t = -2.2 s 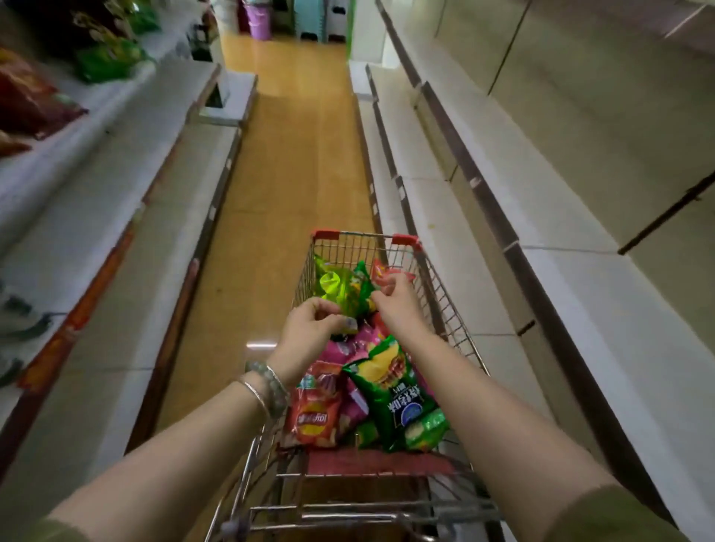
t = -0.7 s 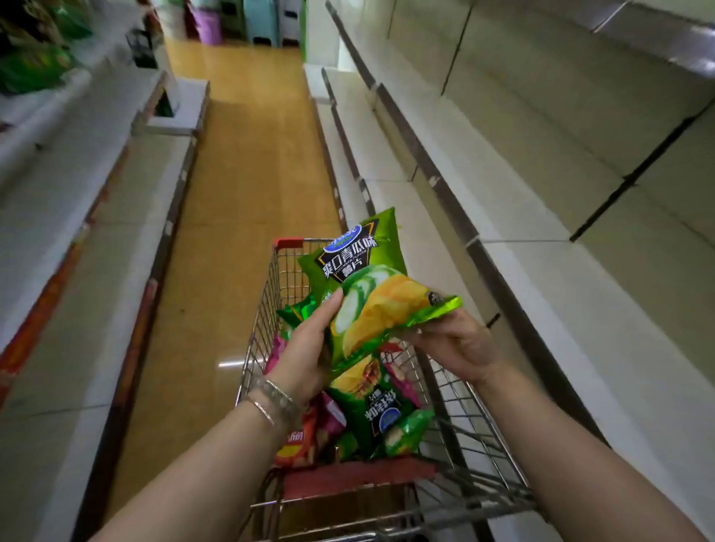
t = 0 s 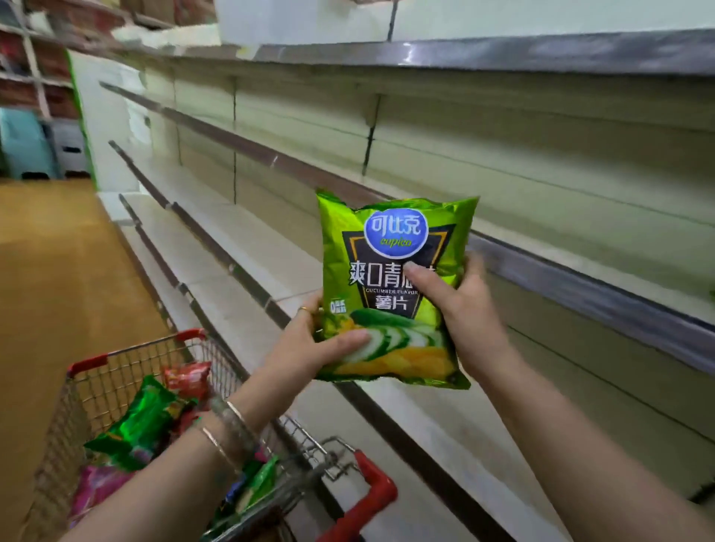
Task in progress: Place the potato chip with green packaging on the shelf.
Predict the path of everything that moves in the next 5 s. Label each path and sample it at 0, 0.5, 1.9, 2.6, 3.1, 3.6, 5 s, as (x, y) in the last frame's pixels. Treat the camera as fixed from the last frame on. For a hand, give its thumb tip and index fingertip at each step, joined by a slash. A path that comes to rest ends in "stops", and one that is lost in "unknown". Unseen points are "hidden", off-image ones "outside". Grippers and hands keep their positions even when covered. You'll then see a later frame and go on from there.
lime green cucumber chip bag: (393, 291) outside outside stops
dark green barbecue chip bag: (237, 492) (237, 492) (237, 492) (237, 492) (209, 490) (202, 454) (457, 261)
left hand: (379, 345)/(355, 298) outside (425, 311)/(408, 284) (145, 420)/(137, 416) (127, 477)/(124, 471) (144, 461)/(138, 462) (430, 301)/(448, 281)
right hand: (398, 273)/(425, 252) outside (450, 258)/(464, 224) (193, 393)/(205, 374) (187, 475)/(218, 430) (181, 455)/(210, 412) (471, 304)/(484, 266)

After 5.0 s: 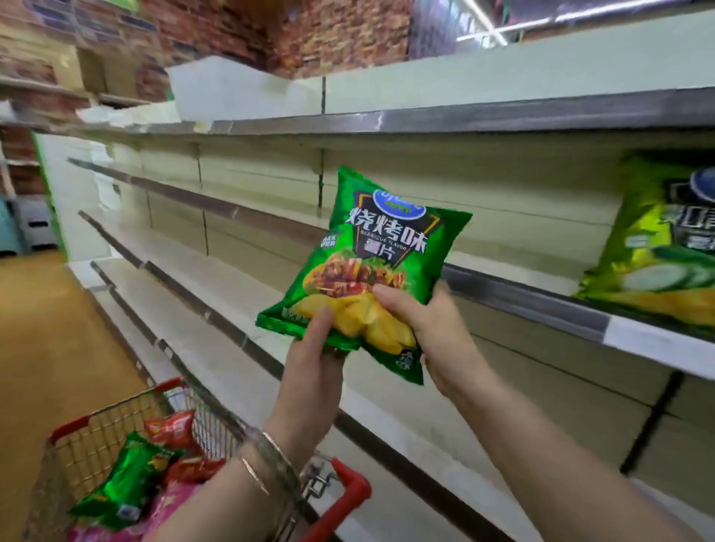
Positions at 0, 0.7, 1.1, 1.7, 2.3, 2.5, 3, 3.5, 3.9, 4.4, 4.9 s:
dark green barbecue chip bag: (366, 272) (524, 212) (539, 209) (529, 199) (487, 229) stops
dark green barbecue chip bag: (125, 481) (125, 481) (125, 481) (125, 481) (125, 481) (125, 481) (125, 481) (125, 481) (129, 471) (147, 441) (127, 420)
left hand: (334, 299)/(354, 285) (501, 206)/(495, 226) (514, 237)/(514, 225) (504, 222)/(499, 205) (285, 304)/(276, 289) (195, 341)/(184, 326) (101, 428)/(97, 422) (106, 495)/(103, 488) (101, 519)/(99, 514) (107, 514)/(107, 515) (113, 416)/(135, 419)
right hand: (364, 297)/(386, 273) (525, 205)/(527, 208) (553, 217)/(588, 205) (509, 195)/(549, 182) (287, 288)/(296, 260) (204, 309)/(212, 284) (150, 405)/(151, 389) (139, 477)/(147, 461) (101, 509)/(87, 474) (145, 462)/(133, 455) (150, 422)/(145, 396)

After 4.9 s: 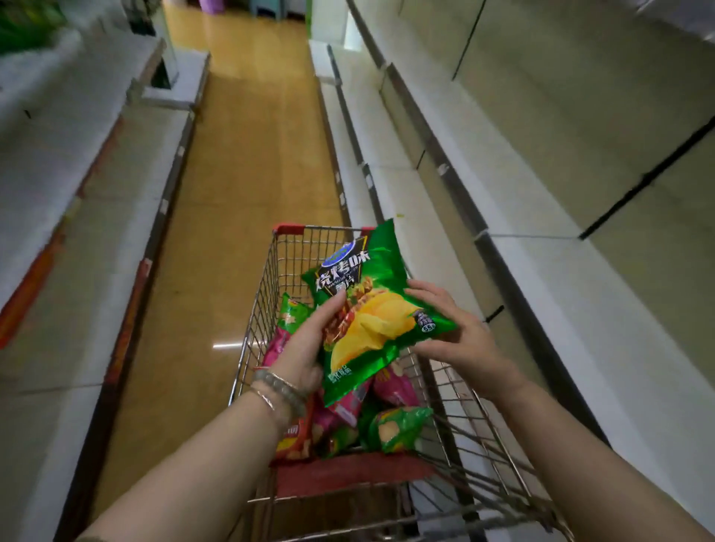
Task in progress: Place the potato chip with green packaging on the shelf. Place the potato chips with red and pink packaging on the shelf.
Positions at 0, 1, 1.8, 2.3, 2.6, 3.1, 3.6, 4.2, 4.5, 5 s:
red Lay's chip bag: (295, 436) (295, 436) (295, 436) (295, 436) (295, 436) (295, 436) (295, 436) (290, 414) (319, 362) (364, 325)

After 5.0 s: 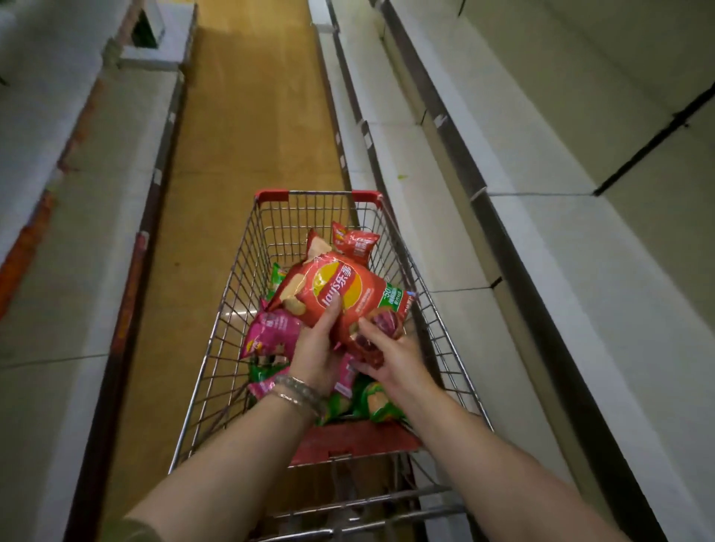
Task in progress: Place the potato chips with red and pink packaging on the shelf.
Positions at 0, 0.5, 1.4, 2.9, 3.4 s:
red Lay's chip bag: (341, 296) (294, 302) (318, 338) (279, 249) (224, 187)
red Lay's chip bag: (361, 299) (361, 299) (344, 287) (335, 276) (336, 227)
left hand: (342, 298)/(347, 298) (298, 305)/(301, 302) (323, 341)/(311, 334) (320, 291)/(321, 284) (320, 244)/(308, 238)
right hand: (353, 324)/(362, 314) (319, 340)/(323, 332) (336, 279)/(335, 288) (360, 290)/(362, 281) (370, 264)/(355, 275)

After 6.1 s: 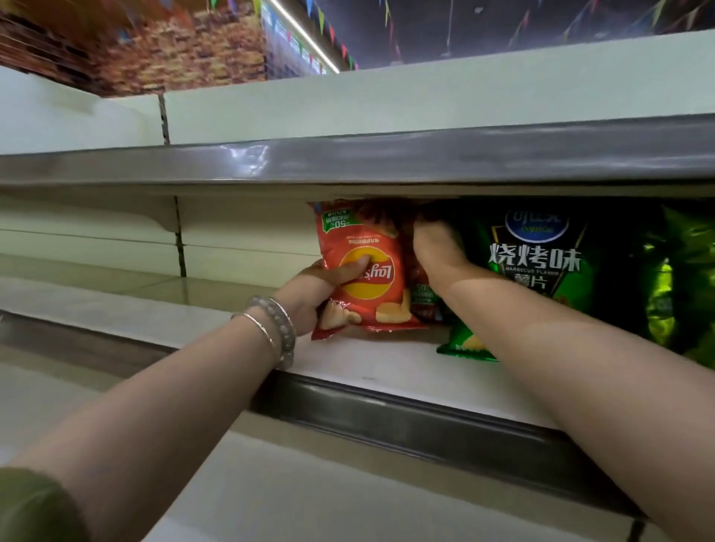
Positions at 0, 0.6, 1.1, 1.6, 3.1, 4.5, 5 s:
red Lay's chip bag: (364, 268) (391, 278) (348, 298) (321, 253) (406, 276) hidden hidden
red Lay's chip bag: (422, 274) (414, 263) (407, 252) (407, 252) hidden hidden hidden
left hand: (375, 263)/(367, 270) (366, 238)/(374, 268) (324, 268)/(284, 257) (293, 246)/(285, 279) (309, 297)/(304, 285) unknown
right hand: (413, 215)/(396, 238) (383, 295)/(413, 270) (357, 267)/(371, 259) (328, 250)/(343, 249) (305, 267)/(328, 229) outside outside

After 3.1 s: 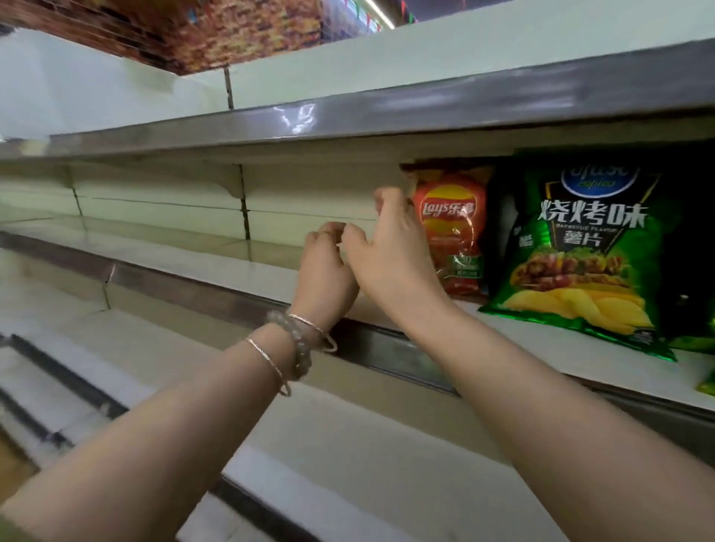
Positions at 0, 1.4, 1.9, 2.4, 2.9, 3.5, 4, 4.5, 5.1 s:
red Lay's chip bag: hidden (35, 512) (35, 512) (35, 512) (35, 512) (24, 514) (43, 530) outside outside
left hand: (357, 251)/(353, 241) outside outside outside outside outside outside outside outside
right hand: (352, 218)/(375, 184) outside outside outside outside outside/(7, 484) (29, 529)/(31, 500) outside outside

